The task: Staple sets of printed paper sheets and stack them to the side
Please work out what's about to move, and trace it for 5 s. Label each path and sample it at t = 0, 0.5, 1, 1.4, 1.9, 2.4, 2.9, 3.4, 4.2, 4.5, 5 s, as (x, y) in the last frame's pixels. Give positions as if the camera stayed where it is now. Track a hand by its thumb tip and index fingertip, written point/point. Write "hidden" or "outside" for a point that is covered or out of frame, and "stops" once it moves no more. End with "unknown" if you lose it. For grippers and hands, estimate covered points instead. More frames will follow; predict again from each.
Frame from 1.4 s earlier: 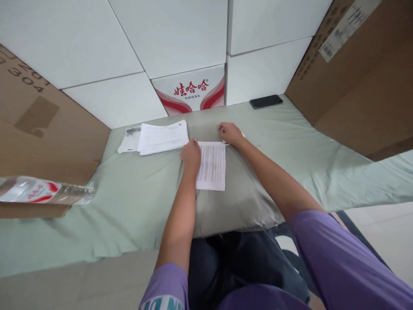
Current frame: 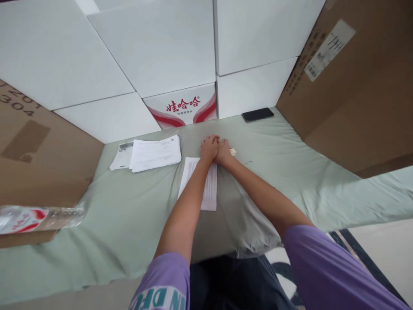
paper set with dense printed text: (205, 188) (202, 191) (200, 189) (193, 186) (258, 114) (261, 131) (264, 133) (258, 132) stops
cream stapler: (228, 152) (227, 153) (218, 158) (216, 162) stops
printed form with QR code: (156, 153) (156, 153) (156, 153) (156, 153) (156, 153) (156, 153) (156, 152) (157, 151) (159, 141) (176, 142) (212, 116)
paper sheet with round stamps: hidden hidden hidden hidden hidden hidden hidden hidden hidden (140, 157) (159, 153)
left hand: (215, 139)/(219, 138) (211, 145)/(210, 145) (203, 161)/(202, 160) (187, 155)/(188, 154) (173, 152)/(169, 148) (174, 154)/(174, 151) (152, 162)/(138, 163) (146, 165)/(130, 167) (137, 150)/(134, 150) (159, 153)/(155, 150) (173, 163)/(174, 156)
right hand: (206, 151)/(204, 144) (212, 145)/(209, 144) (218, 140)/(213, 140) (197, 154)/(200, 158) (265, 120)/(264, 124) (261, 138)/(260, 138) (248, 128)/(248, 130) (182, 179)/(183, 180) (180, 160)/(179, 154) (185, 150)/(186, 150) (218, 128)/(220, 126)

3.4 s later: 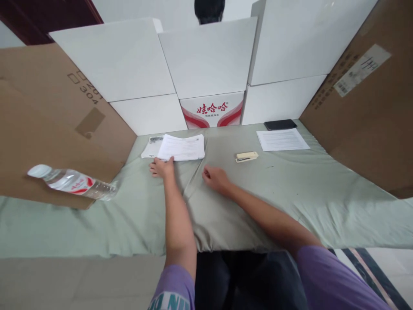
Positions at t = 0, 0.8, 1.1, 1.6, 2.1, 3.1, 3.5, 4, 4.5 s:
printed form with QR code: (182, 147) (188, 137) (204, 139) (240, 120) (235, 120) (230, 124) (230, 123) (231, 123) (228, 125)
paper sheet with round stamps: hidden hidden (171, 148) (186, 148) (184, 147) (184, 148) (184, 148) (178, 144) (177, 147)
left hand: (172, 158)/(158, 157) (172, 141)/(167, 141) (188, 147)/(184, 144) (196, 159)/(197, 153) (187, 152)/(186, 152) (176, 157)/(161, 159) (174, 158)/(159, 159) (157, 149)/(159, 149) (161, 149)/(160, 150)
right hand: (204, 174)/(205, 175) (208, 155)/(205, 151) (214, 146)/(212, 147) (245, 131)/(247, 130) (242, 131)/(244, 131) (236, 133)/(239, 134) (236, 132)/(238, 134) (237, 131)/(240, 133) (234, 132)/(236, 134)

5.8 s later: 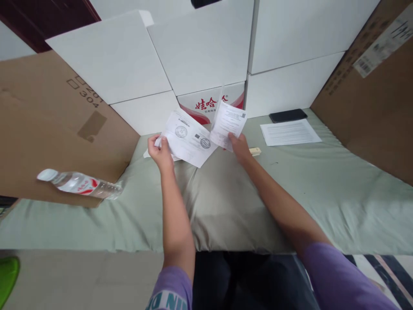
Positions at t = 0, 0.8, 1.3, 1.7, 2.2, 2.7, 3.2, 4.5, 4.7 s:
printed form with QR code: (228, 124) (209, 148) (221, 166) (222, 165) (222, 164) (216, 157) (215, 170) (219, 186) (219, 186)
paper sheet with round stamps: (189, 139) (187, 135) (194, 163) hidden hidden hidden hidden hidden hidden
left hand: (163, 135)/(161, 136) (179, 153)/(182, 152) (203, 166)/(200, 160) (209, 166)/(207, 160) (208, 163)/(207, 161) (195, 157)/(198, 158) (190, 159)/(191, 165) (204, 159)/(204, 166) (204, 156)/(203, 164)
right hand: (227, 129)/(225, 131) (222, 149)/(227, 141) (237, 164)/(235, 158) (236, 165)/(232, 161) (233, 164)/(230, 162) (235, 163)/(234, 163) (233, 166)/(237, 170) (262, 150)/(261, 147) (262, 150)/(262, 148)

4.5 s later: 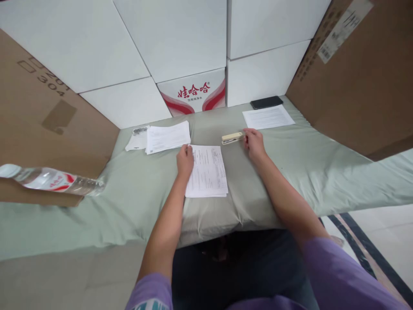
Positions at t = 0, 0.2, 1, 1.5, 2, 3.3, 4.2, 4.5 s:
cream stapler: (233, 138) (233, 138) (234, 138) (236, 138) (245, 136) stops
printed form with QR code: (206, 171) (206, 170) (206, 165) (210, 164) (210, 153) (218, 141) (212, 147) (210, 145)
left hand: (190, 147)/(191, 153) (190, 143)/(189, 150) (194, 151)/(192, 149) (198, 150)/(195, 149) (194, 140)/(189, 136) unknown
right hand: (244, 134)/(244, 130) (245, 134)/(244, 132) (245, 132)/(245, 132) (244, 131)/(246, 132) (219, 144)/(221, 146) (238, 133)/(228, 131) (229, 139)/(225, 141) (228, 141)/(222, 142)

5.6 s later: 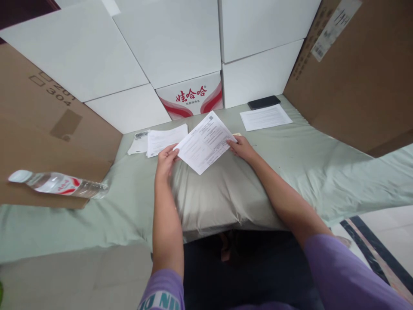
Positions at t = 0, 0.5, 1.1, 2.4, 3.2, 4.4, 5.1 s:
cream stapler: (236, 135) hidden hidden (227, 139) stops
printed form with QR code: (205, 143) (207, 144) (207, 144) (203, 159) (202, 159) (206, 144) (205, 145)
left hand: (179, 149)/(179, 144) (182, 152)/(184, 148) (178, 151)/(181, 147) (194, 153)/(194, 151) (193, 150)/(193, 149) (180, 141)/(185, 148) (180, 141)/(186, 145)
right hand: (224, 141)/(225, 143) (229, 134)/(229, 139) (229, 134)/(231, 140) (230, 133)/(232, 134) (224, 139)/(227, 143) (220, 140)/(225, 149) (223, 140)/(229, 148)

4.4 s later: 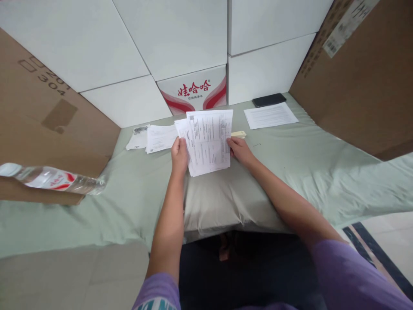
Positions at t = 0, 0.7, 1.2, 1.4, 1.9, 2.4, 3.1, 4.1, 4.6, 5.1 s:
printed form with QR code: (210, 141) (209, 143) (229, 125) (214, 138) (206, 142) (204, 143) (204, 141) (222, 130) (217, 134) (212, 140)
paper sheet with round stamps: (184, 134) (183, 135) (193, 142) (186, 140) (179, 128) (179, 124) hidden hidden (172, 125) (180, 126)
left hand: (182, 137)/(187, 144) (183, 137)/(188, 141) (178, 136)/(184, 137) (178, 136)/(184, 136) (178, 136)/(184, 133) (183, 138)/(188, 135) (185, 138)/(189, 136) unknown
right hand: (225, 137)/(228, 147) (227, 137)/(233, 147) (240, 127)/(233, 133) (232, 134)/(231, 143) (226, 139)/(230, 148) (223, 142)/(229, 147) (224, 140)/(228, 147) (238, 129)/(239, 133) (235, 130)/(235, 133) (233, 133)/(233, 136)

